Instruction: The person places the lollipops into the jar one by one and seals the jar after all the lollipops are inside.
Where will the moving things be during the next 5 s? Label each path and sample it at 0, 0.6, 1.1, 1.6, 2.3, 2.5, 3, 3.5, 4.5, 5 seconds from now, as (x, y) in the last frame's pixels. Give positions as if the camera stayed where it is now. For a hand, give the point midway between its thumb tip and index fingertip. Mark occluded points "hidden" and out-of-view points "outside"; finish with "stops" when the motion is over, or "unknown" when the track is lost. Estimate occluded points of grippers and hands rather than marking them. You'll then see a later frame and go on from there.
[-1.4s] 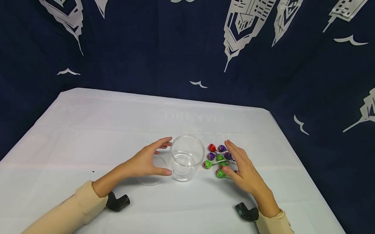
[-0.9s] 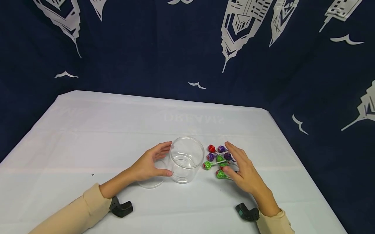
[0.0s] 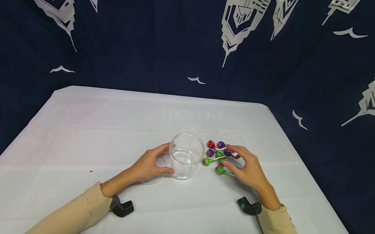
green lollipop: (220, 170) (220, 170) (220, 170) (221, 170) (220, 168) (221, 166) (222, 160) (221, 154) (204, 141) (191, 143)
right hand: (230, 155) (234, 173) (234, 177) (234, 178) (236, 174) (236, 172) (238, 166) (237, 160) (221, 143) (206, 142)

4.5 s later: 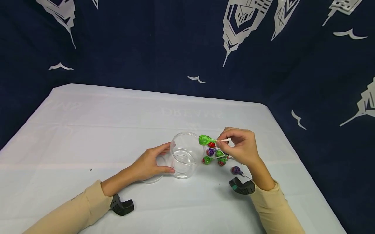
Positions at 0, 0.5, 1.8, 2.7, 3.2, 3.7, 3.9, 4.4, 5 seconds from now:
green lollipop: (204, 140) (192, 142) (179, 167) stops
right hand: (222, 143) (207, 141) (213, 144) (226, 152) (226, 155) (224, 156) (223, 157) (222, 158) (221, 160)

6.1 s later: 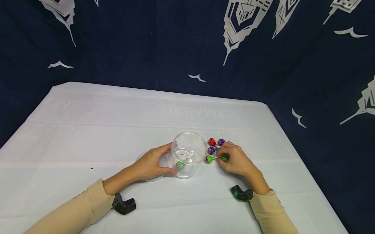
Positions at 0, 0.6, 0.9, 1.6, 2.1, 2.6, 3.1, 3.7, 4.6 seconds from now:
green lollipop: (209, 159) (209, 157) (209, 156) (209, 154) (213, 147) (213, 139) (206, 138) (198, 142) (186, 162)
right hand: (221, 159) (221, 158) (221, 159) (222, 157) (228, 151) (229, 143) (222, 140) (212, 141) (214, 142)

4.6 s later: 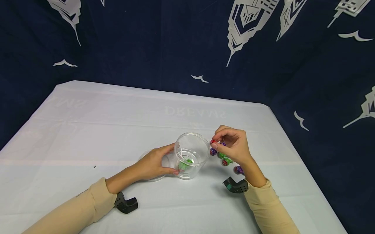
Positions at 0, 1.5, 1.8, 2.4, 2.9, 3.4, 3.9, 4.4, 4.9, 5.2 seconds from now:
right hand: (217, 143) (230, 153) (236, 155) (246, 162) (250, 172) (253, 176) (252, 178) (254, 178) (255, 176) (257, 174)

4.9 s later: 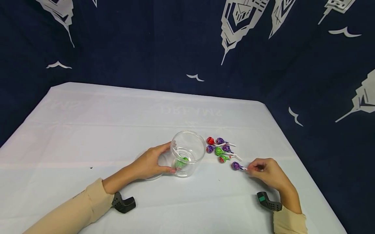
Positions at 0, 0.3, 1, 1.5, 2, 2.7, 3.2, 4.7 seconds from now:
purple lollipop: (236, 166) (237, 164) (239, 156) (228, 148) (212, 138) (195, 138) (194, 150) (185, 155)
right hand: (251, 172) (253, 170) (254, 161) (244, 151) (229, 139) (211, 133) (206, 135) (227, 130)

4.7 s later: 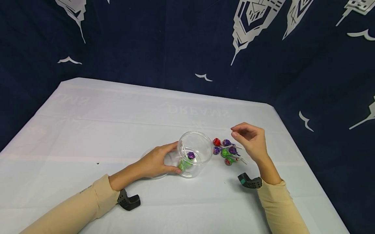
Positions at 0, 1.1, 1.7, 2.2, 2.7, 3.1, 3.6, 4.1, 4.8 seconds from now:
purple lollipop: (227, 143) (227, 143) (227, 143) (227, 142) (228, 142) (228, 142) (231, 141) (232, 136) (228, 133)
right hand: (236, 132) (244, 141) (241, 146) (240, 148) (241, 148) (243, 147) (245, 144) (246, 140) (242, 133)

